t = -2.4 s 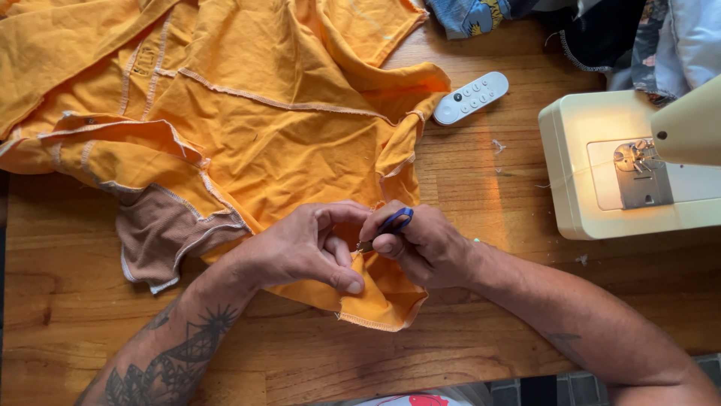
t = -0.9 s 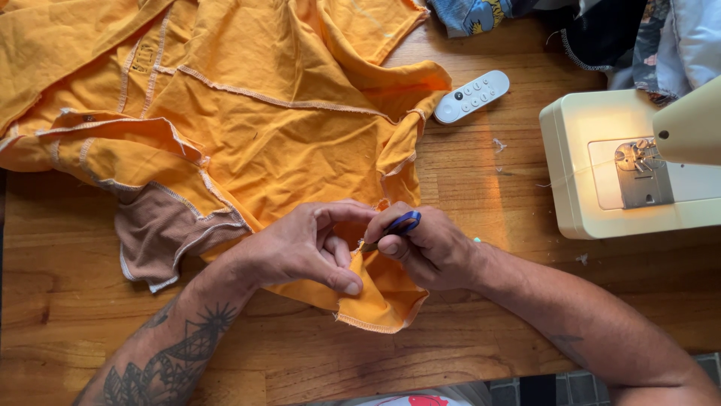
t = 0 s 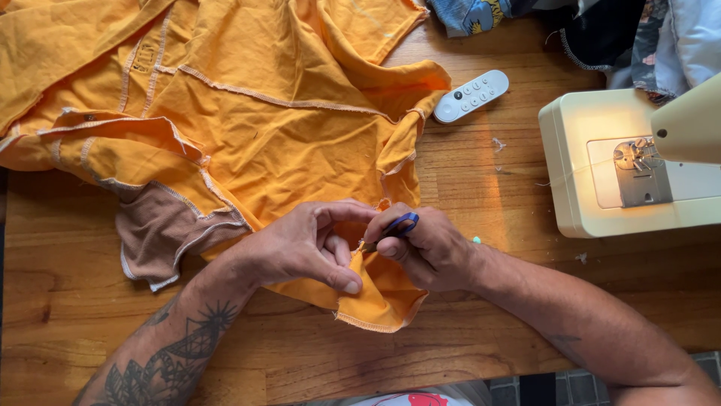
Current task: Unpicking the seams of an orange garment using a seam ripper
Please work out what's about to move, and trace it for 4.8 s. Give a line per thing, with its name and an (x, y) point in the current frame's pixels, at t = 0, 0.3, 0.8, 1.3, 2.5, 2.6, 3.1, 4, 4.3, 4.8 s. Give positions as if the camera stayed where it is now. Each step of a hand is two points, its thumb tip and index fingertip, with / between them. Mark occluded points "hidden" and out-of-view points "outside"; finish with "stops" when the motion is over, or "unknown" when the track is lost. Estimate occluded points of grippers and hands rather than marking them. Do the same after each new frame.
orange garment: (270, 127) (270, 127) (270, 133) (263, 139) (258, 129) stops
blue seam ripper: (395, 229) (391, 232) (412, 228) (407, 335) (407, 221) (382, 212) (389, 223) (390, 231) (385, 238) (385, 236)
left hand: (358, 289)/(382, 224) (353, 290)/(375, 228) (361, 298)/(383, 230) (370, 311)/(386, 255) (359, 272)/(372, 224) (359, 271)/(370, 225) (354, 273)/(368, 223) (353, 276)/(372, 228) stops
right hand: (380, 243)/(368, 236) (381, 249)/(368, 241) (403, 236)/(382, 233) (398, 349)/(399, 334) (393, 229)/(368, 231) (369, 232)/(355, 225) (370, 243)/(355, 228) (367, 250)/(356, 246) (363, 256)/(352, 247) (362, 254)/(352, 247)

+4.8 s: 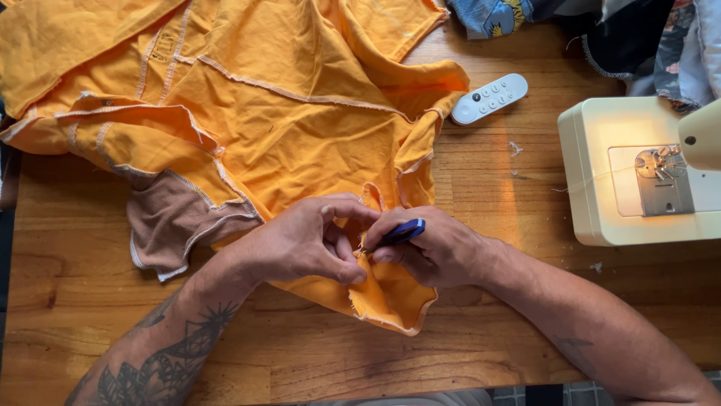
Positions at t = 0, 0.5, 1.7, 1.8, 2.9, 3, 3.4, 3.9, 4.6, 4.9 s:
left hand: (362, 277)/(381, 224) (363, 279)/(385, 223) (358, 282)/(382, 224) (359, 281)/(384, 222) (357, 282)/(381, 222) (359, 285)/(383, 221) (356, 286)/(382, 221) (354, 286)/(381, 220) stops

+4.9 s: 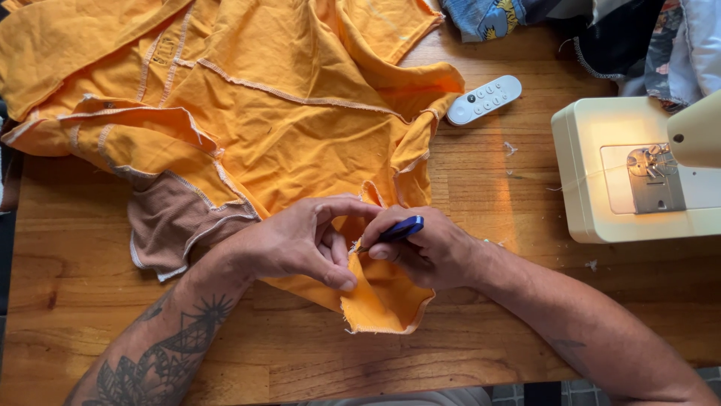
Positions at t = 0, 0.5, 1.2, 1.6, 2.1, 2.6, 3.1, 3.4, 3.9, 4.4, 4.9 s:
blue seam ripper: (397, 231) (399, 230) (408, 250) (425, 279) (418, 259) (394, 234) stops
left hand: (350, 289)/(376, 224) (349, 289)/(375, 221) (347, 291)/(376, 225) (347, 312)/(374, 271) (365, 293)/(377, 249) (362, 283)/(374, 231) (358, 284)/(373, 231) (359, 287)/(375, 231) (355, 288)/(373, 233) stops
right hand: (374, 248)/(366, 244) (375, 249)/(367, 245) (380, 270)/(367, 261) (397, 290)/(385, 282) (394, 272)/(379, 261) (372, 247)/(361, 236) (371, 248)/(368, 240) stops

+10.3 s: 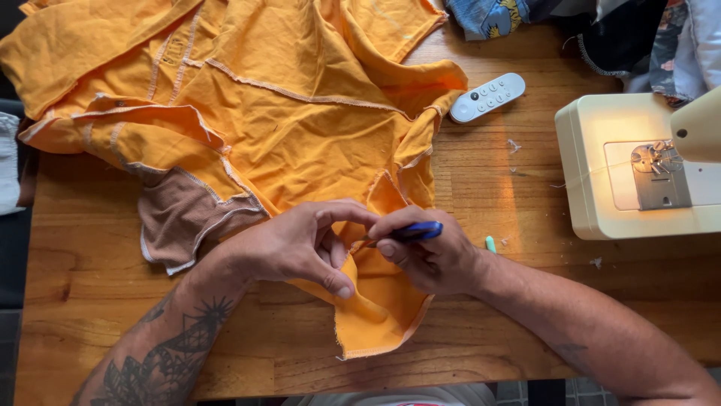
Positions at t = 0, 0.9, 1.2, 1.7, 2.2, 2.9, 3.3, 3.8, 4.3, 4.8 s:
blue seam ripper: (410, 233) (418, 251) (399, 232) (394, 232) (391, 233) (390, 234) (393, 235) (395, 233) (393, 236) (392, 238)
left hand: (348, 295)/(375, 234) (366, 279)/(385, 224) (357, 284)/(381, 222) (352, 282)/(377, 224) (352, 284)/(379, 223) stops
right hand: (383, 235)/(375, 232) (389, 259)/(379, 243) (376, 243)/(368, 235) (368, 246)/(364, 240) (365, 247)/(360, 244) (366, 249)/(361, 248) (368, 250)/(360, 244) (368, 247)/(362, 243) (368, 250)/(368, 250) (366, 250)/(362, 247)

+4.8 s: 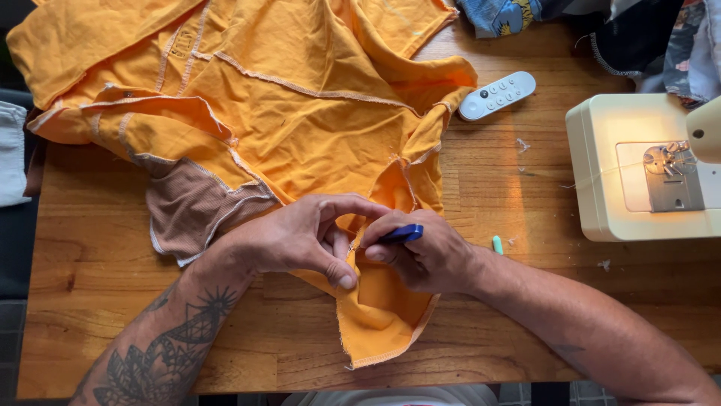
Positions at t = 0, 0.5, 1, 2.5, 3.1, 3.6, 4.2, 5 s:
blue seam ripper: (398, 236) (397, 238) (398, 238) (410, 243) (425, 268) (400, 234) stops
left hand: (351, 285)/(381, 222) (351, 285)/(383, 221) (349, 283)/(381, 218) (356, 294)/(387, 234) (362, 274)/(374, 246) (355, 274)/(381, 215) stops
right hand: (371, 247)/(367, 244) (369, 247)/(365, 248) (374, 249)/(370, 246) (385, 256)/(375, 242) (393, 274)/(381, 258) (373, 245)/(363, 235) (366, 249)/(358, 241) (365, 249)/(356, 243)

